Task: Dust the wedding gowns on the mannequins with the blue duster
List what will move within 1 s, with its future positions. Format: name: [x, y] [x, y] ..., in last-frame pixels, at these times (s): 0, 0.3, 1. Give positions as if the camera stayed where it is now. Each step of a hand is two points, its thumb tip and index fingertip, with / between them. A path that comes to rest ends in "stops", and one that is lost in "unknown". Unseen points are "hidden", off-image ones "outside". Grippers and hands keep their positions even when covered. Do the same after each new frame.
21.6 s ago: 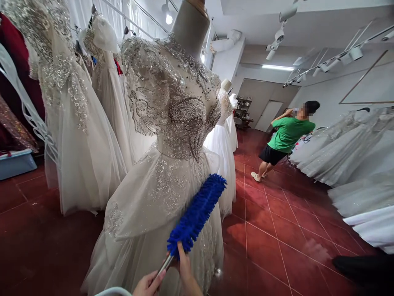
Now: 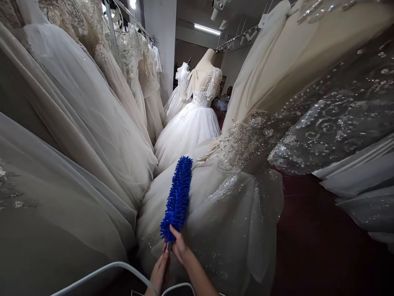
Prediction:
blue chenille duster: [178, 200] [166, 215] [177, 222]
right hand: [171, 225]/[165, 240] [163, 246]/[157, 264] [172, 254]/[168, 274]

